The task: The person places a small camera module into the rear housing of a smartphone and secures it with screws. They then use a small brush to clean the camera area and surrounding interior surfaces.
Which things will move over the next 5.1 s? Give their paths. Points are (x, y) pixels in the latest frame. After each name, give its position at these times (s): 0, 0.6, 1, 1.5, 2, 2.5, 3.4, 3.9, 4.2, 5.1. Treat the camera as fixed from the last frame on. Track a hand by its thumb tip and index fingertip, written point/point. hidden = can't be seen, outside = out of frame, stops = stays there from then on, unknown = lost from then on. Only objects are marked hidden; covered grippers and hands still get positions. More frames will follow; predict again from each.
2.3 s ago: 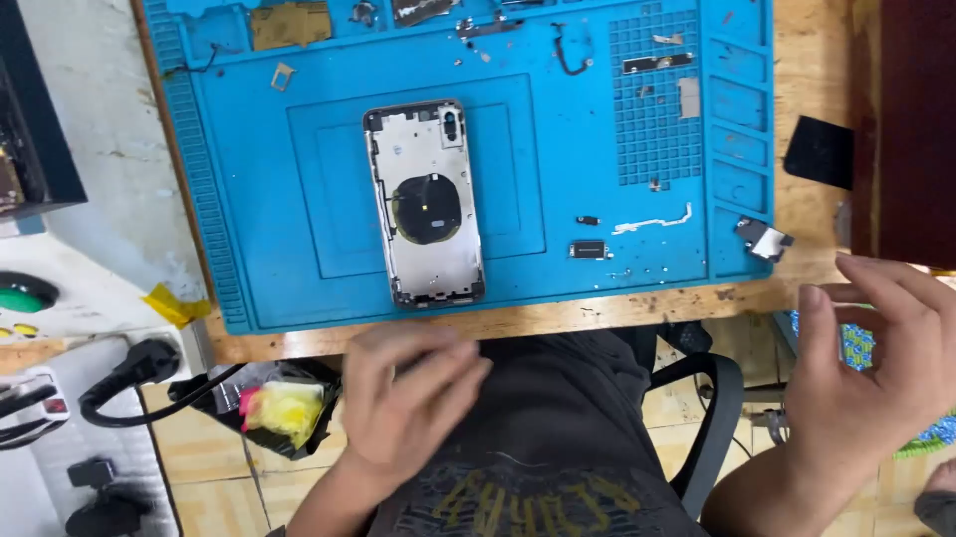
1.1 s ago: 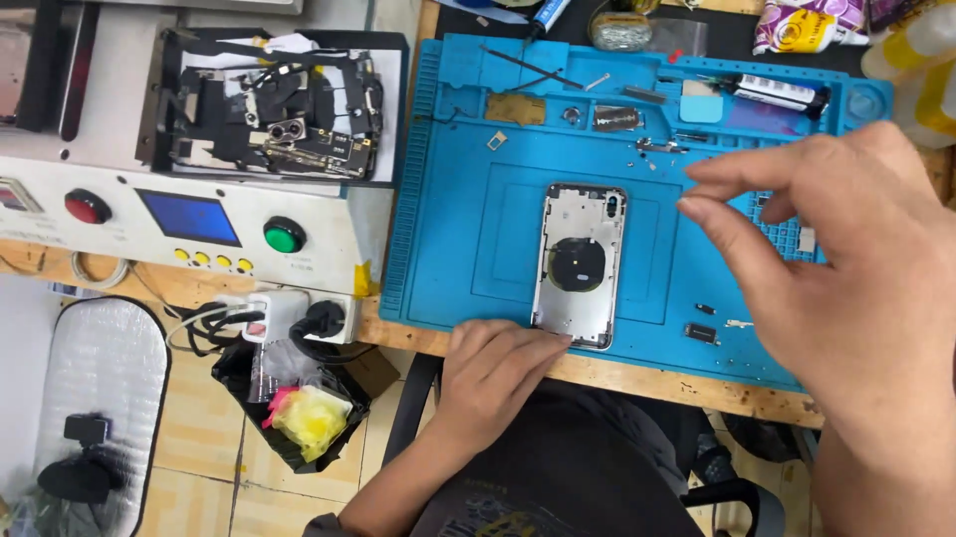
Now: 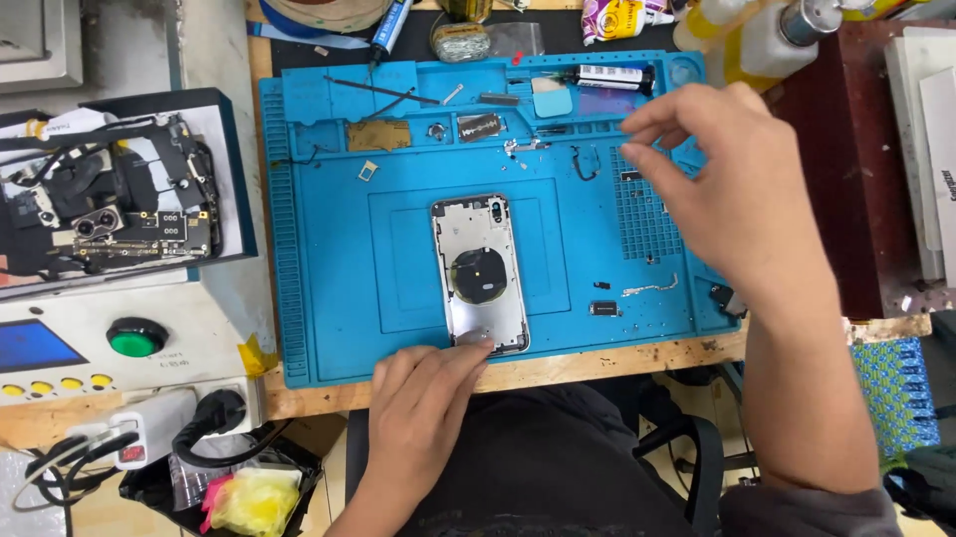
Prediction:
silver smartphone rear housing: (481, 276) (488, 317) (490, 320) (490, 320) (475, 320) (482, 319) (479, 319) (479, 318) (482, 320) (482, 326)
black flex strip with silver bracket: (526, 146) (526, 146) (524, 150) (532, 135) (454, 250) (459, 253) (459, 253) (460, 252) (495, 179) (457, 167)
left hand: (480, 364)/(486, 342) (494, 409)/(503, 399) (497, 412)/(506, 399) (496, 417)/(505, 398) (460, 378)/(458, 358) (467, 375)/(467, 358) (463, 375)/(463, 358) (462, 376)/(462, 359) (465, 381)/(465, 365) (465, 390)/(470, 371)
right hand: (630, 151)/(630, 130) (541, 142)/(546, 130) (536, 140)/(540, 133) (544, 121)/(552, 123) (463, 247)/(465, 240) (462, 244)/(464, 243) (459, 251)/(462, 243) (458, 252)/(460, 244) (493, 170)/(498, 165) (465, 132)/(471, 127)

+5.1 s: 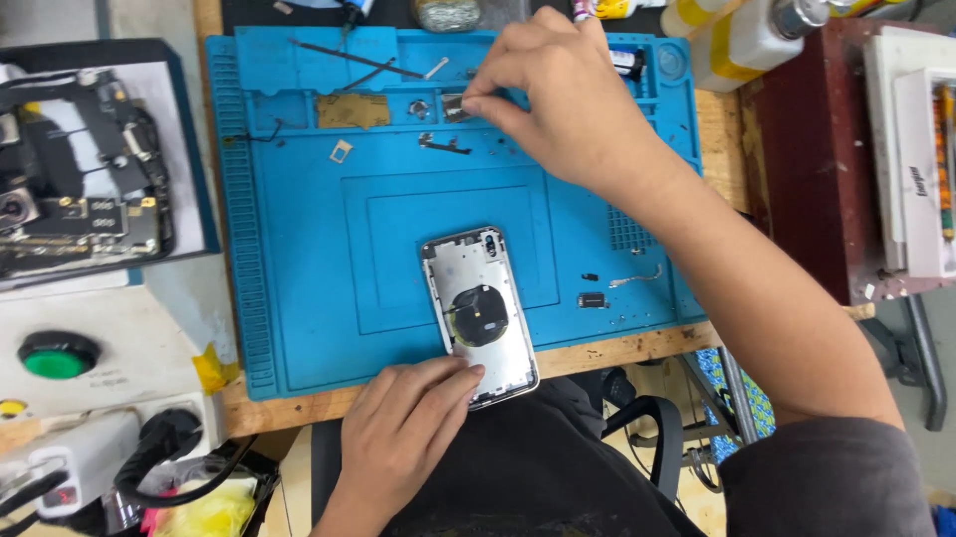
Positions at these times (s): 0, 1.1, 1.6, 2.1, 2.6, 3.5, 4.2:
silver smartphone rear housing: (480, 316) (490, 313) (493, 313) (502, 328) (507, 335) (468, 325) (464, 321)
small curved black camera flex piece: (575, 151) (575, 151) (623, 150) (583, 250) (480, 280) (412, 300) (410, 308)
left hand: (469, 387)/(477, 367) (482, 386)/(489, 364) (477, 409)/(491, 375) (496, 407)/(502, 409) (551, 365)/(565, 371) (506, 381)/(507, 374) (422, 346)/(405, 328)
right hand: (466, 103)/(472, 98) (588, 141)/(606, 155) (629, 137)/(650, 157) (602, 242)/(625, 248) (491, 277)/(507, 272) (421, 272)/(444, 274) (423, 261)/(442, 282)

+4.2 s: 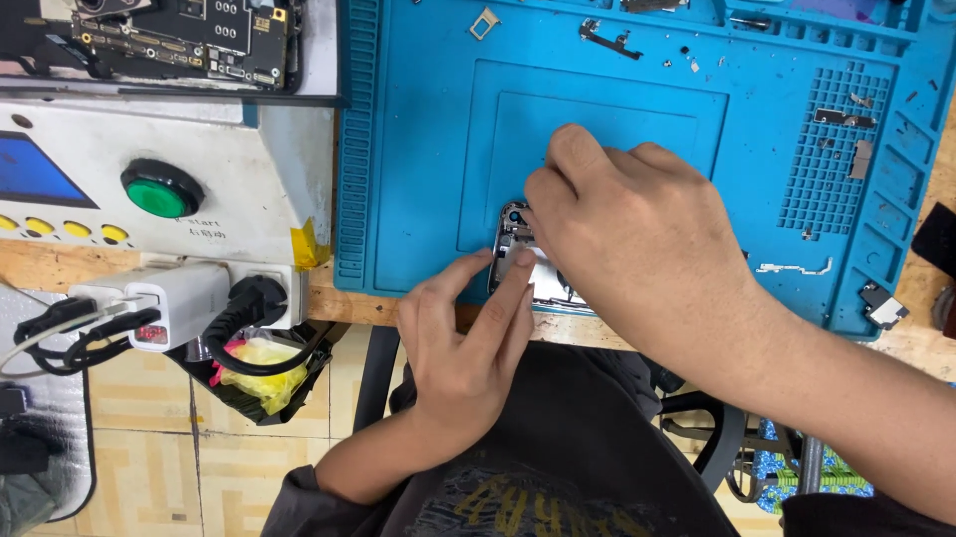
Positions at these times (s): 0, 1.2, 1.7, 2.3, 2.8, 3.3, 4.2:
silver smartphone rear housing: (592, 265) (587, 264) (589, 260) (625, 260) (630, 261) (627, 264) (613, 263)
small curved black camera flex piece: (521, 234) (521, 231) (528, 226) (561, 230) (563, 234) (561, 231) (554, 236)
left hand: (529, 281)/(523, 256) (524, 271)/(517, 235) (526, 267)/(520, 232) (525, 261)/(527, 229) (535, 264)/(542, 232) (533, 266)/(542, 232) (498, 270)/(514, 244)
right hand: (560, 181)/(577, 212) (532, 203)/(565, 205) (594, 242)/(552, 211) (602, 259)/(566, 223) (613, 262)/(563, 227) (609, 255)/(557, 218) (604, 249)/(545, 225)

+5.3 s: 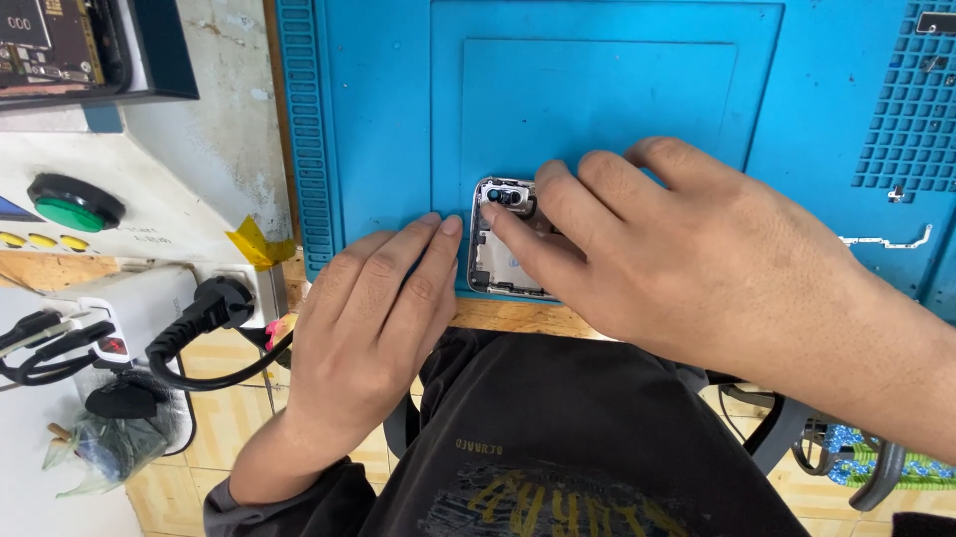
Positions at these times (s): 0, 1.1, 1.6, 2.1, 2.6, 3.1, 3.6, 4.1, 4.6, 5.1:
silver smartphone rear housing: (592, 242) (590, 237) (587, 236) (588, 233) (591, 235) (590, 230) (590, 224) (589, 222) (590, 225) (592, 231)
small curved black camera flex piece: (521, 213) (519, 205) (509, 203) (508, 200) (515, 201) (516, 196) (503, 192) (498, 186) (498, 189) (496, 198)
left hand: (457, 256)/(454, 224) (455, 247)/(479, 203) (447, 239)/(469, 198) (454, 226)/(470, 181) (483, 206)/(499, 162) (476, 207)/(490, 156) (469, 216)/(476, 166) (460, 205)/(477, 161) (460, 213)/(476, 164) (430, 235)/(447, 190)
right hand: (557, 239)/(498, 202) (607, 246)/(549, 182) (620, 245)/(546, 193) (608, 226)/(543, 184) (619, 237)/(544, 192) (617, 232)/(547, 185) (586, 200)/(520, 164) (583, 203)/(519, 162) (581, 201)/(515, 166) (584, 197)/(502, 168)

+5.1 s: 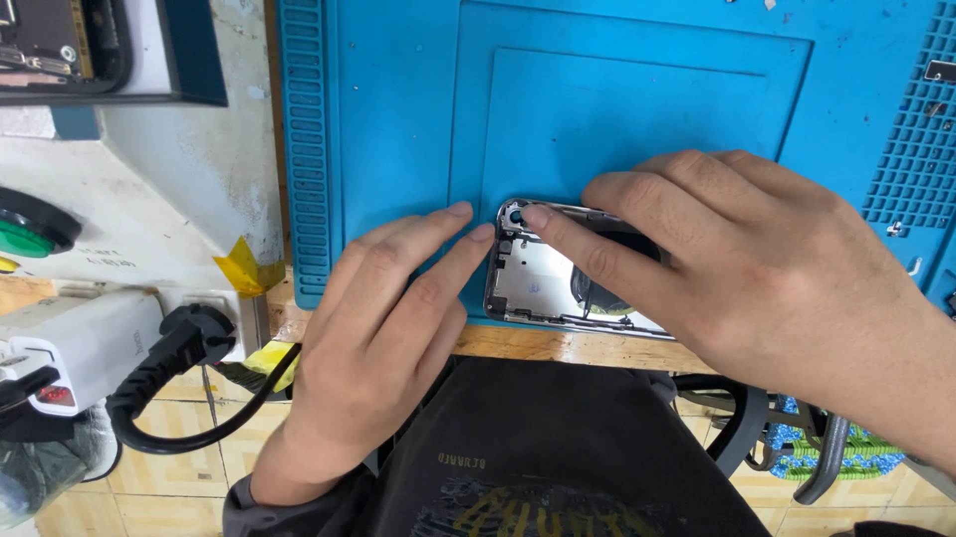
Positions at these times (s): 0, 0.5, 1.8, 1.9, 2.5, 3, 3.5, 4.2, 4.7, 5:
small curved black camera flex piece: (529, 237) hidden (557, 222) (554, 220) (550, 242) (577, 234) (579, 232) (587, 224) stops
left hand: (463, 279)/(489, 233) (440, 285)/(472, 247) (459, 272)/(456, 250) (453, 269)/(450, 247) (456, 287)/(486, 257) (477, 270)/(514, 249) (480, 266)/(517, 245) (472, 256)/(518, 244) stops
right hand: (619, 239)/(541, 209) (616, 252)/(530, 219) (544, 279)/(529, 221) (535, 279)/(530, 219) (550, 293)/(526, 220) (606, 264)/(567, 209) (600, 272)/(570, 207) (610, 268)/(578, 197) (613, 273)/(582, 200) (614, 280)/(576, 196)

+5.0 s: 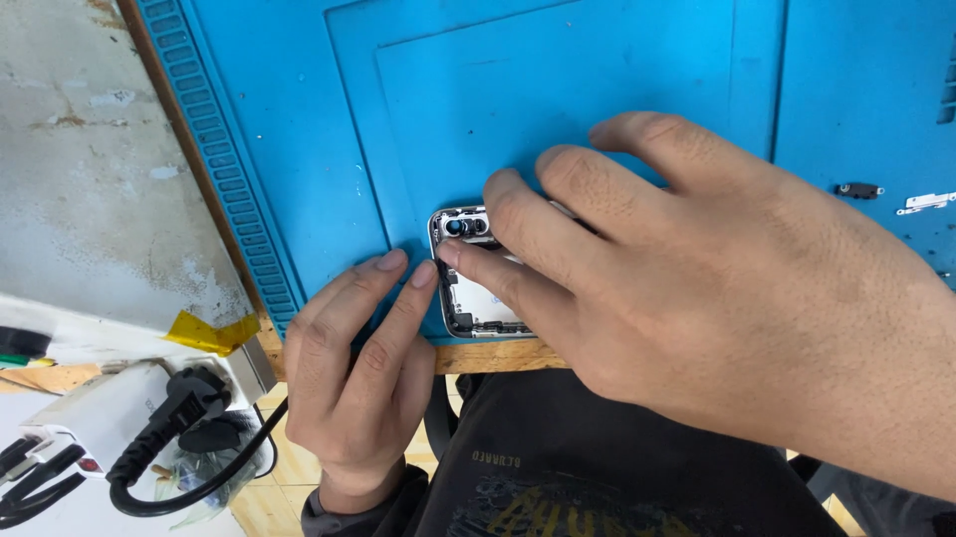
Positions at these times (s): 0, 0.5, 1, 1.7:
left hand: (384, 302)/(426, 277) (393, 305)/(424, 275) (392, 305)/(424, 274) (397, 321)/(418, 285)
right hand: (537, 298)/(463, 217) (531, 285)/(458, 220) (526, 286)/(467, 223) (522, 292)/(460, 238)

